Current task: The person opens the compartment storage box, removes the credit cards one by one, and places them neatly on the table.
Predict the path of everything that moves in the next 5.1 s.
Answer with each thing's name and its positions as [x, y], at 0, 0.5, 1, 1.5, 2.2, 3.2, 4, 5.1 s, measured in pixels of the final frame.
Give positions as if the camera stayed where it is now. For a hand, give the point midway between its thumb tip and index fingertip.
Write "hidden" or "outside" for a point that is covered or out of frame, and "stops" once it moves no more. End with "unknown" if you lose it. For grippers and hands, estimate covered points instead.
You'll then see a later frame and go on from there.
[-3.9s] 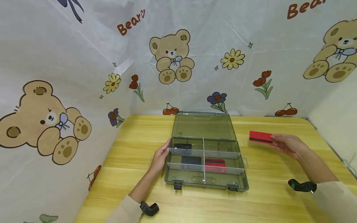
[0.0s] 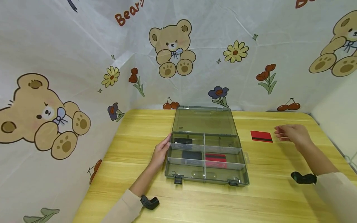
right hand: [279, 127] [263, 124] [242, 125] [224, 127] [205, 129] [194, 133] [193, 134] [190, 136]

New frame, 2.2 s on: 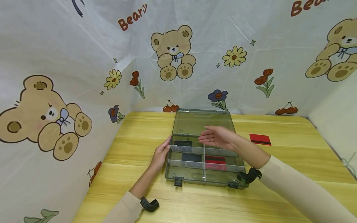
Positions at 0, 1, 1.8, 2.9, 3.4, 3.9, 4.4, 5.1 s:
black card with chip: [183, 145] [183, 145] [181, 144] [180, 142] [180, 142] [180, 142] [183, 139] [188, 135]
right hand: [205, 131] [194, 136] [193, 136] [190, 139] [189, 139] [188, 139] [192, 136] [200, 133]

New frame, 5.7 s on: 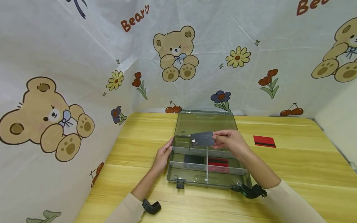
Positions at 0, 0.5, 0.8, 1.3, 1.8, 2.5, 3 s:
black card with chip: [202, 139] [216, 139] [225, 139] [240, 138] [256, 138] [278, 135] [286, 135]
right hand: [215, 137] [228, 137] [238, 137] [255, 137] [272, 138] [297, 137] [302, 137]

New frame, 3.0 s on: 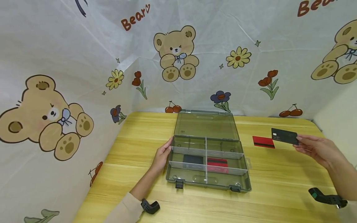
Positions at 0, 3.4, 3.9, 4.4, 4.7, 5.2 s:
black card with chip: [285, 136] [283, 144] stops

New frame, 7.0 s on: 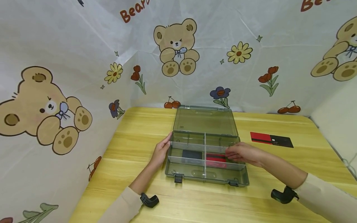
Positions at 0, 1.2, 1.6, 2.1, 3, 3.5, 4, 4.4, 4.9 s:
red card with black stripe: [216, 160] [203, 158] [203, 158] [203, 158] [203, 157] [211, 158] stops
right hand: [229, 152] [225, 149] [224, 151] [221, 155] [216, 162] [225, 161] [221, 161] [223, 160] [225, 159]

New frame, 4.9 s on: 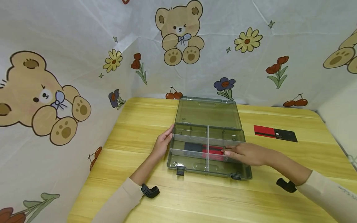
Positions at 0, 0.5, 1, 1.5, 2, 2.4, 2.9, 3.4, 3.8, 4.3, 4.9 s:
right hand: [228, 153] [229, 153] [223, 149] [217, 146] [216, 147] [216, 148] [215, 146] [215, 146] [215, 145] [217, 147] [219, 149]

